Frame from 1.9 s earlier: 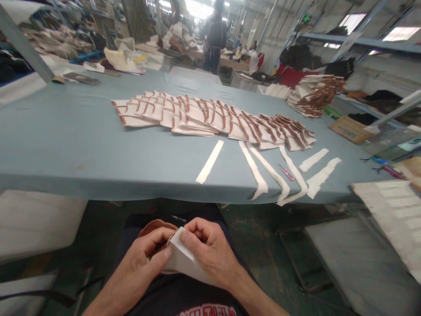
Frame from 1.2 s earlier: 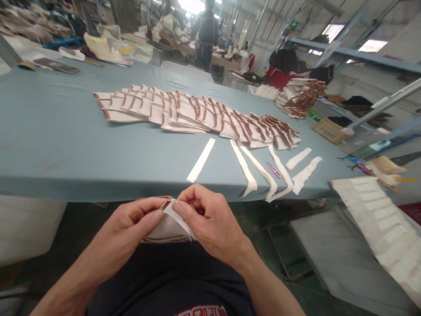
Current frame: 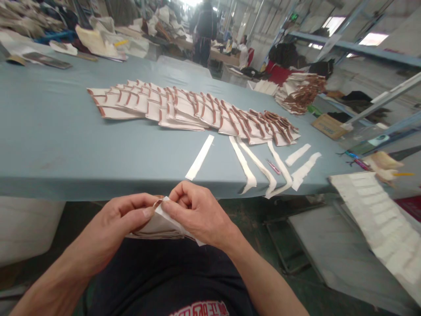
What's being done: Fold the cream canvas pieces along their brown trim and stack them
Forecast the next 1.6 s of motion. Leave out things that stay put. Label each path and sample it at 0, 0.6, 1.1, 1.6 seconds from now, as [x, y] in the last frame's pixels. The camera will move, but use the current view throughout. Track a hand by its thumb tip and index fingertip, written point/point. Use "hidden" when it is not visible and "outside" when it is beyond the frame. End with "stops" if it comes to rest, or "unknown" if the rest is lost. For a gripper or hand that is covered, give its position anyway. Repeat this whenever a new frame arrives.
cream canvas piece with brown trim and white strip: [158, 225] [157, 226] [157, 225] [167, 236]

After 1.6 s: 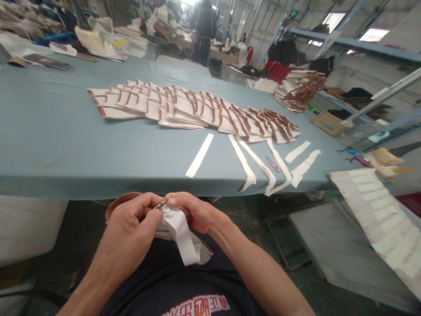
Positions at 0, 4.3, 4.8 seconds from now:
cream canvas piece with brown trim and white strip: [168, 230] [161, 263] [165, 266]
right hand: [155, 202]/[169, 209] [138, 233]/[169, 233] [148, 228]/[158, 235]

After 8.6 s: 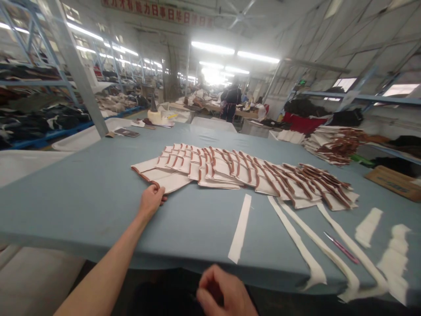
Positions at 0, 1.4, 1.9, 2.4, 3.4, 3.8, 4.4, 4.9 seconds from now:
cream canvas piece with brown trim: [161, 176] hidden hidden outside outside outside outside outside
fanned stack of cream canvas pieces: [201, 166] [187, 185] [190, 189] stops

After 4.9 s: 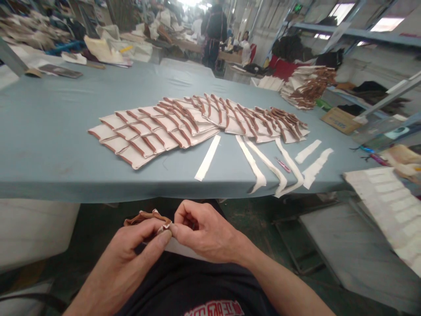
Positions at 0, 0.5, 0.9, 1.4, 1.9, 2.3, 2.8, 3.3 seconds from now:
cream canvas piece with brown trim: [170, 239] [160, 231] [160, 229] [164, 243] [152, 229] [149, 233] [169, 267] [169, 270]
left hand: [170, 228]/[171, 248] [161, 225]/[168, 238] [153, 219]/[164, 238] [163, 221]/[162, 236] [158, 223]/[161, 235] [159, 237]/[158, 250] [143, 255]/[147, 267] [152, 252]/[144, 276]
right hand: [167, 230]/[178, 232] [163, 229]/[173, 231] [160, 230]/[167, 233] [150, 247]/[171, 231] [157, 236]/[170, 234] [158, 246]/[168, 240] [144, 249]/[143, 251] [151, 236]/[155, 242]

